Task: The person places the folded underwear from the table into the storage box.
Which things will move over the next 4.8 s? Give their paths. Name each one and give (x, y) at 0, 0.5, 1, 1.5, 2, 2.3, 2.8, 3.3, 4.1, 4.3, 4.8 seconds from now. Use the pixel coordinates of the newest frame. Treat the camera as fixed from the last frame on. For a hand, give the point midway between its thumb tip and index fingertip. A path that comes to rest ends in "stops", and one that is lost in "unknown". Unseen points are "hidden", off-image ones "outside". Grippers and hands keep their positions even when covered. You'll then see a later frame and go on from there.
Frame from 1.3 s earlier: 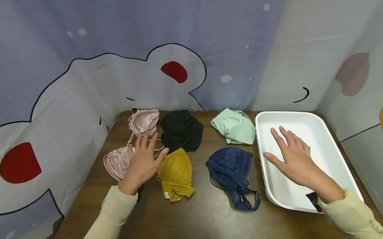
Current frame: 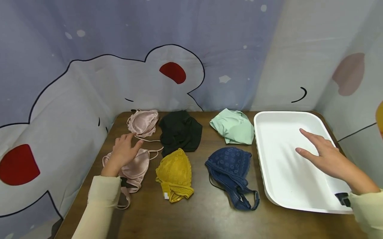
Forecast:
small folded pink satin bra with lace trim: (143, 123) (143, 123) (143, 123) (143, 123) (143, 123) (143, 123) (145, 122) (146, 121) (141, 121) (135, 122) (129, 113)
left hand: (138, 136) (133, 131) (131, 126) (131, 126) (131, 128) (133, 129) (136, 128) (132, 123) (132, 125) (127, 123) (118, 113)
right hand: (296, 139) (307, 140) (320, 145) (328, 154) (336, 158) (337, 159) (334, 159) (336, 160) (337, 158) (335, 156) (334, 154)

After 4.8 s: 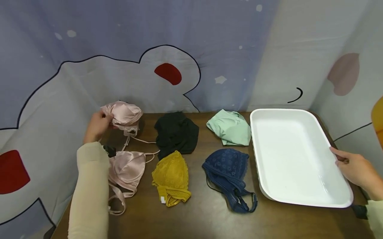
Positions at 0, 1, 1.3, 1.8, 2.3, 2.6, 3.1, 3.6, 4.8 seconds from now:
small folded pink satin bra with lace trim: (123, 115) (104, 101) (103, 95) (101, 88) (98, 87) (104, 89) (114, 83) (138, 86) (183, 92)
left hand: (112, 115) (90, 103) (88, 99) (83, 88) (78, 84) (82, 85) (93, 82) (118, 84) (163, 94)

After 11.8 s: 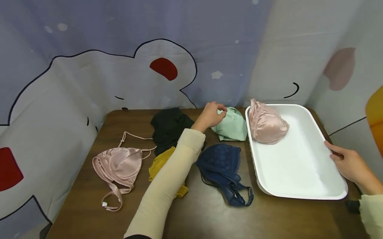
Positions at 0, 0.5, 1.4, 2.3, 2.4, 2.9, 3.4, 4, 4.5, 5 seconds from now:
folded black bra: (171, 128) (171, 128) (171, 128) (174, 129) (174, 129) (176, 128) (178, 127) (175, 116) (173, 107) (174, 101)
left hand: (224, 112) (207, 112) (172, 115) (162, 127) (162, 128) (161, 126) (166, 121) (164, 106) (162, 100) (163, 95)

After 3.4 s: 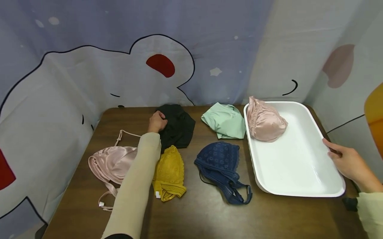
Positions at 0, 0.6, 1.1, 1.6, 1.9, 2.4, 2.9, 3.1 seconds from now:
folded black bra: (175, 126) (172, 115) (170, 106) (172, 100) (175, 96) (194, 103) (231, 98) (238, 94)
left hand: (163, 119) (161, 104) (159, 98) (160, 92) (162, 87) (171, 85) (191, 84) (199, 84)

